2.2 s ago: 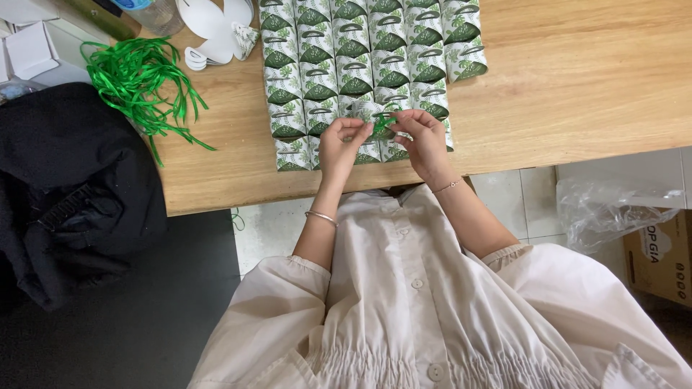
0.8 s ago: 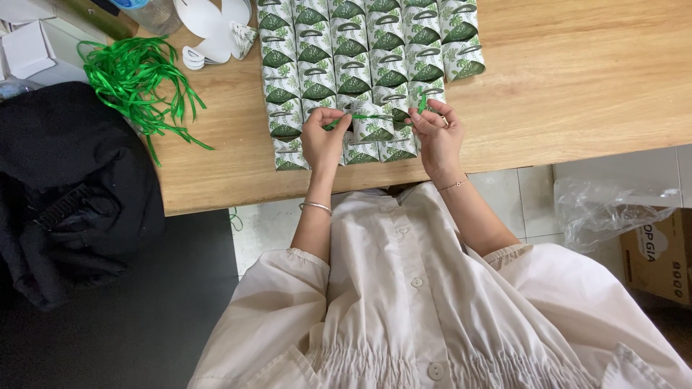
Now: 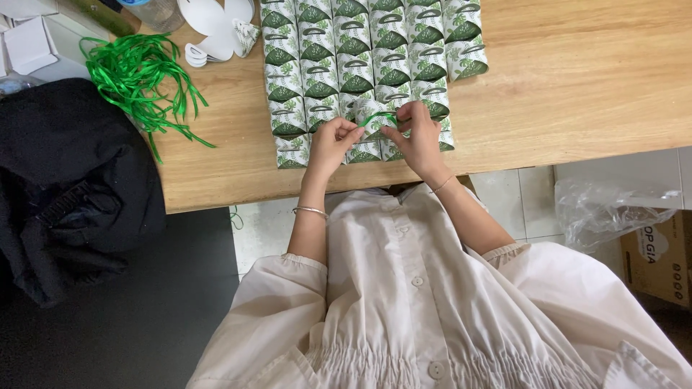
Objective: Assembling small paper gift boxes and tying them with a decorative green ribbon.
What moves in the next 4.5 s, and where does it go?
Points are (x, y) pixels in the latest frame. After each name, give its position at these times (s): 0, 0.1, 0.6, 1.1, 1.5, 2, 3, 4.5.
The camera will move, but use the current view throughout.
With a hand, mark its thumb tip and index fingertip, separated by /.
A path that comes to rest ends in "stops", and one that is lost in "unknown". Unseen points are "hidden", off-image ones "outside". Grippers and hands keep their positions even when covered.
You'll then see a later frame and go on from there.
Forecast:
left hand: (362, 130)/(357, 131) (359, 128)/(356, 130) (347, 120)/(344, 129) (359, 121)/(365, 112) (373, 120)/(373, 106) (373, 118)/(369, 110) (373, 114)/(369, 110) (373, 113)/(366, 93)
right hand: (383, 132)/(400, 115) (387, 130)/(399, 124) (399, 129)/(405, 131) (397, 122)/(394, 123) (393, 114)/(388, 110) (383, 103)/(382, 96) (379, 120)/(378, 96) (373, 108)/(381, 107)

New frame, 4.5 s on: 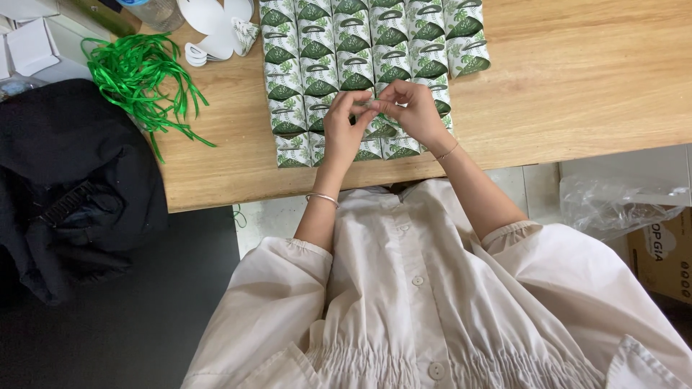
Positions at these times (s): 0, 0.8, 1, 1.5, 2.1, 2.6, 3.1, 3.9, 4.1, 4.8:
left hand: (374, 111)/(367, 91) (379, 113)/(371, 110) (379, 114)/(372, 110) (377, 117)/(378, 110) (376, 117)/(376, 111) (374, 119)/(376, 114) (376, 119)/(373, 114) (377, 120)/(366, 109) (378, 119)/(371, 106) (379, 113)/(378, 107)
right hand: (374, 105)/(382, 104) (376, 100)/(381, 103) (377, 98)/(381, 101) (380, 97)/(383, 98) (385, 108)/(383, 100) (383, 116)/(378, 94) (383, 117)/(381, 94) (387, 117)/(379, 98) (386, 116)/(380, 95) (391, 115)/(395, 91)

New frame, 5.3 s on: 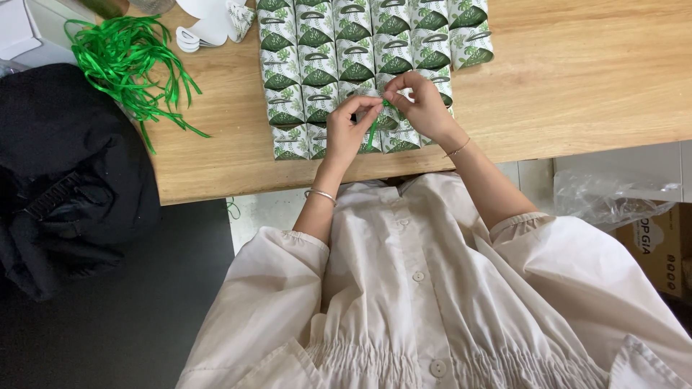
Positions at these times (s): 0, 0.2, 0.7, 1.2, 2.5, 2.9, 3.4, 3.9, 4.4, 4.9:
left hand: (379, 108)/(379, 102) (380, 108)/(379, 103) (378, 106)/(374, 103) (371, 104)/(367, 104) (386, 108)/(382, 91) (386, 104)/(382, 97) (378, 107)/(372, 99) (381, 124)/(371, 119) (388, 106)/(386, 94) (387, 102)/(384, 98)
right hand: (387, 97)/(388, 96) (389, 94)/(392, 93) (392, 93)/(397, 91) (404, 94)/(405, 91) (399, 104)/(399, 88) (399, 98)/(402, 89) (391, 103)/(390, 95) (391, 104)/(389, 94) (396, 99)/(400, 97) (404, 91)/(404, 91)

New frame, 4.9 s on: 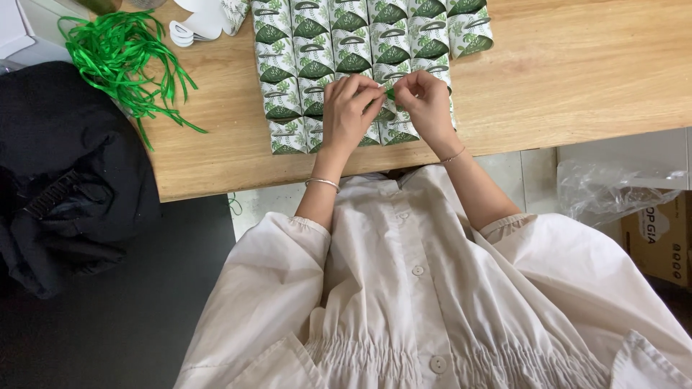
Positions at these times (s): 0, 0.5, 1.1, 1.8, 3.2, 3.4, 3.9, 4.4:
right hand: (400, 87)/(400, 88) (392, 96)/(396, 92) (399, 84)/(402, 77) (403, 89)/(410, 72) (393, 102)/(388, 60) (395, 104)/(387, 65) (391, 89)/(391, 87) (398, 83)/(396, 91)

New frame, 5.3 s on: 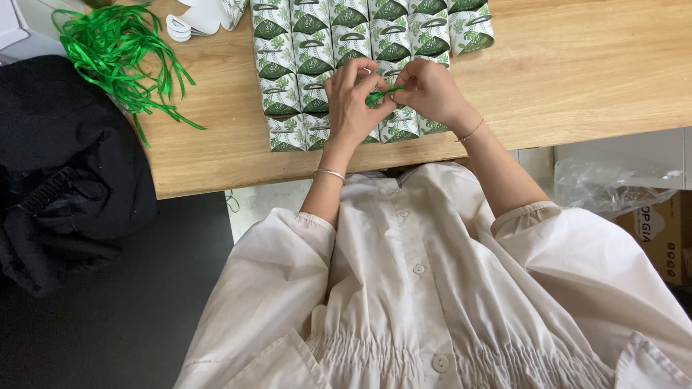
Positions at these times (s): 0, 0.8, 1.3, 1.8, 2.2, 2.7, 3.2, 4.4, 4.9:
green and white paper gift box: (381, 100) (382, 101) (381, 100) (379, 96) (376, 96) (376, 95) (390, 86) (411, 63) (413, 61)
green satin ribbon: (384, 94) (384, 92) (376, 95) (383, 88) (382, 83) (385, 82) (387, 56) (403, 35) (405, 31)
left hand: (391, 100)/(381, 93) (389, 99)/(383, 91) (388, 93)/(380, 91) (378, 112)/(362, 84) (371, 77)/(366, 82) (359, 90)/(347, 77) (393, 61)/(381, 33) (396, 52)/(381, 16) (386, 46)/(379, 36)
right hand: (395, 97)/(401, 88) (394, 94)/(398, 79) (396, 82)/(403, 77) (398, 69)/(400, 60) (395, 77)/(396, 75) (412, 76)/(405, 67) (401, 62)/(405, 61) (434, 32)/(438, 37) (439, 32)/(446, 35)

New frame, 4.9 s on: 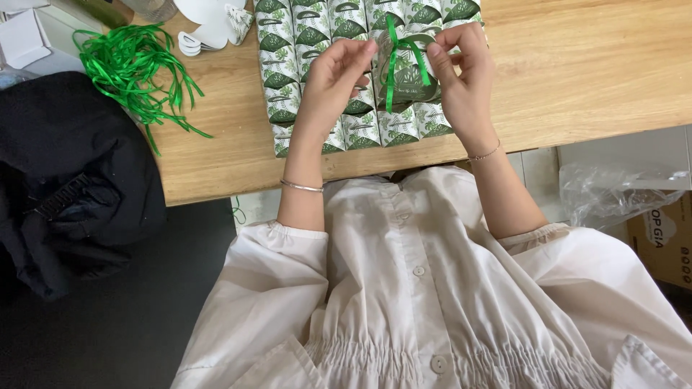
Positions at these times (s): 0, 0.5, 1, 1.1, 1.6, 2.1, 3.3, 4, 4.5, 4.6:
green and white paper gift box: (407, 73) (408, 82) (409, 85) (410, 84) (388, 95) (383, 99) (386, 102) stops
green satin ribbon: (398, 45) (400, 55) (402, 58) (404, 56) (386, 73) (373, 89) stops
left hand: (380, 60)/(373, 50) (391, 58)/(391, 19) (394, 62)/(398, 25) (397, 64)/(398, 24) (382, 77)/(377, 47) (381, 95)/(370, 63) (381, 99)/(367, 64) (365, 97)/(364, 82) (352, 123)/(328, 89) (373, 112)/(348, 77)
right hand: (430, 46)/(437, 49) (429, 54)/(435, 57) (430, 56)/(433, 57) (432, 56)/(434, 57) (407, 76)/(409, 76) (379, 81)/(392, 76) (393, 82)/(395, 79) (382, 89)/(382, 58) (396, 82)/(391, 66) (392, 90)/(385, 72)

